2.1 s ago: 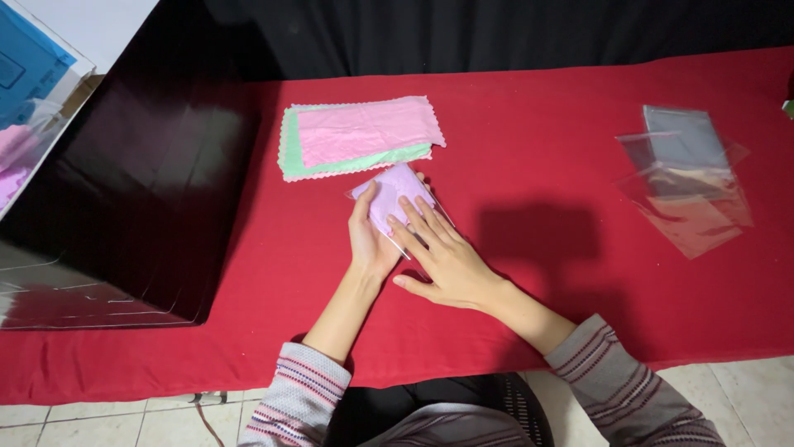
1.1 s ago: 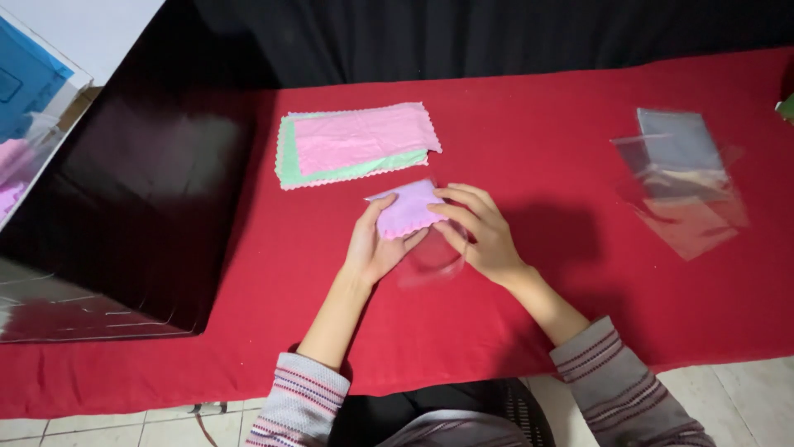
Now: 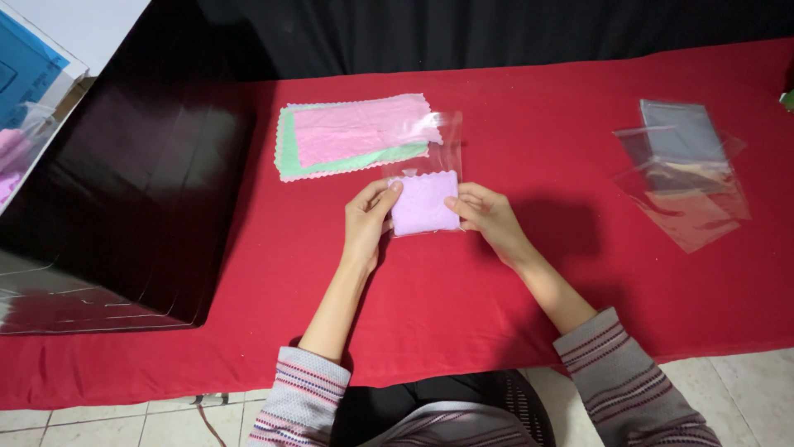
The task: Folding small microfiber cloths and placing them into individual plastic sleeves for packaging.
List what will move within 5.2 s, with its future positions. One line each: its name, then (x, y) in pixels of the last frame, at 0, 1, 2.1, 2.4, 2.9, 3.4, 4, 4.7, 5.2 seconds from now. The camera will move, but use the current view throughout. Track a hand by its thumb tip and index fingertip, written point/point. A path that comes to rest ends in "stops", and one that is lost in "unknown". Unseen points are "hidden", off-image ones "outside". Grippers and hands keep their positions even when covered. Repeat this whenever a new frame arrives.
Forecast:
folded lilac cloth in clear plastic sleeve: (424, 200) (417, 176) (117, 65) outside outside stops
pink microfiber cloth with lilac underside: (363, 129) (363, 129) (363, 129) (363, 129) (363, 129) (363, 129) (363, 129) (374, 127) (390, 84)
left hand: (399, 187)/(400, 184) (416, 202)/(392, 157) (133, 108)/(80, 108) outside (2, 115)/outside (289, 155)/(287, 156) (314, 152)/(296, 154) (319, 118)/(312, 119) (365, 59)/(359, 61)
right hand: (446, 202)/(443, 196) (446, 208)/(444, 212) (423, 248)/(407, 221) (419, 247)/(407, 224) (420, 249)/(410, 226) (421, 248)/(411, 225) (422, 249)/(412, 226) (422, 249)/(413, 226) (446, 199)/(439, 182)

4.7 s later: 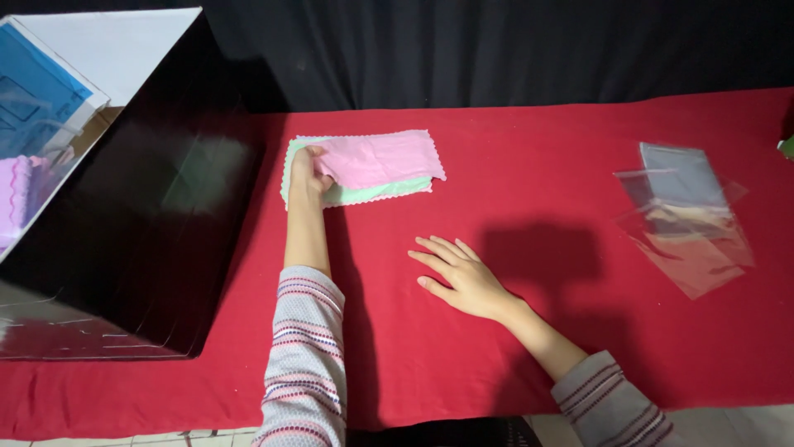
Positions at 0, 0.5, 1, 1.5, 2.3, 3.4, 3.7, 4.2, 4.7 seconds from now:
pink microfiber cloth with lilac underside: (378, 159) (394, 120) (490, 128) (422, 229) (426, 242) stops
left hand: (326, 149)/(319, 149) (371, 97)/(366, 98) (456, 89)/(466, 78) (361, 235)/(360, 218) (364, 280)/(340, 238) (412, 229)/(402, 208) (389, 231)/(375, 208) (369, 235)/(349, 212) (431, 263)/(424, 230)
right hand: (421, 281)/(413, 257) (446, 233)/(440, 215) (506, 199)/(491, 188) (481, 238)/(495, 200) (503, 261)/(506, 216) (416, 233)/(413, 212) (447, 226)/(447, 206) (480, 226)/(491, 203) (428, 263)/(424, 229)

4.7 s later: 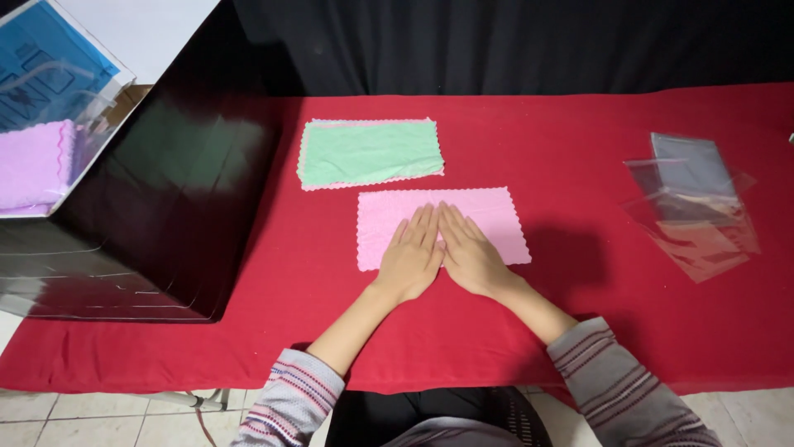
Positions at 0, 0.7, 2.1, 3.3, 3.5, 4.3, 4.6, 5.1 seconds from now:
left hand: (443, 245)/(437, 214) (388, 258)/(370, 223) (347, 197)/(352, 194) (450, 215)/(431, 199) (440, 216)/(423, 198) (416, 227)/(407, 199) (431, 247)/(420, 219) (385, 237)/(373, 215)
right hand: (440, 247)/(436, 213) (493, 246)/(504, 215) (576, 189)/(571, 175) (431, 237)/(432, 202) (435, 230)/(433, 202) (455, 231)/(472, 194) (455, 255)/(459, 221) (512, 244)/(524, 219)

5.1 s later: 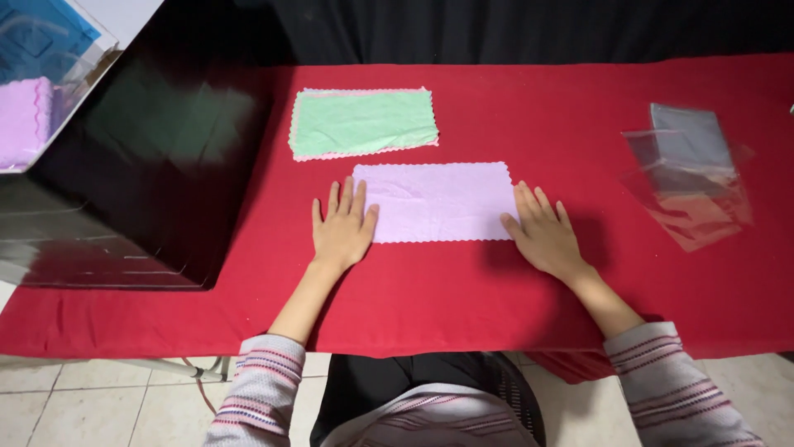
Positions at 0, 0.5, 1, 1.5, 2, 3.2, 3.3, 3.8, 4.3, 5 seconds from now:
pink microfiber cloth with lilac underside: (437, 202) (437, 202) (450, 202) (462, 200) (465, 199) (459, 203) stops
left hand: (375, 209)/(364, 187) (356, 198)/(337, 201) (395, 180)/(382, 180) (457, 189)/(445, 177) (464, 192)/(452, 180) (432, 244)/(426, 203) (444, 268)/(437, 225) (440, 278)/(428, 238) (395, 193)/(403, 176) (415, 195)/(423, 171)
right hand: (503, 216)/(516, 191) (510, 209)/(515, 190) (509, 209)/(513, 193) (508, 209)/(511, 193) (508, 209)/(511, 192) (468, 220)/(452, 192) (452, 222)/(431, 199) (409, 193)/(396, 169) (425, 214)/(408, 191) (418, 290)/(405, 239)

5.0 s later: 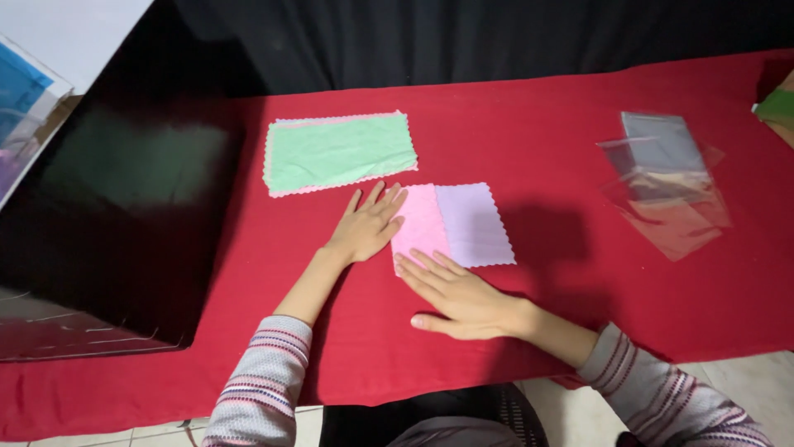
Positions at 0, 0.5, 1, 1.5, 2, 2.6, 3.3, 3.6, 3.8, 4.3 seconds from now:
pink microfiber cloth with lilac underside: (449, 227) (449, 227) (449, 227) (441, 228) (425, 224) (418, 226) stops
left hand: (401, 221)/(406, 194) (447, 200)/(443, 195) (504, 205)/(486, 203) (495, 197)/(479, 193) (430, 189)/(425, 200) (392, 204)/(390, 213) (451, 289)/(438, 248) (450, 294)/(438, 253) (448, 296)/(438, 254) (442, 287)/(429, 245)
right hand: (412, 324)/(394, 271) (498, 271)/(498, 259) (504, 256)/(515, 258) (498, 253)/(501, 246) (442, 252)/(438, 236) (408, 260)/(398, 244) (451, 256)/(429, 235) (442, 240)/(418, 220) (433, 220)/(412, 199) (436, 211)/(413, 189)

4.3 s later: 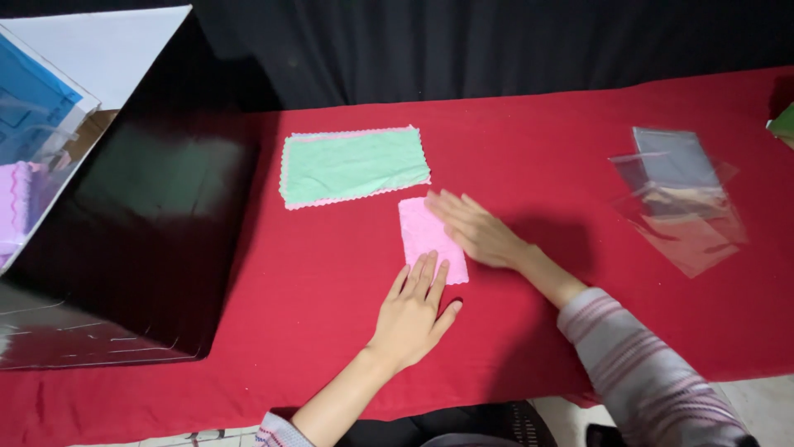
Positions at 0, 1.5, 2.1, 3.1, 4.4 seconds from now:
pink microfiber cloth with lilac underside: (432, 240) (432, 240) (432, 240) (431, 241) (470, 218)
left hand: (458, 303)/(444, 261) (425, 218)/(436, 203) (434, 230)/(443, 208) (434, 198)/(439, 194) (446, 182)/(445, 201)
right hand: (451, 226)/(428, 204) (430, 274)/(418, 243) (432, 338)/(413, 288) (453, 282)/(447, 273) (481, 253)/(480, 244)

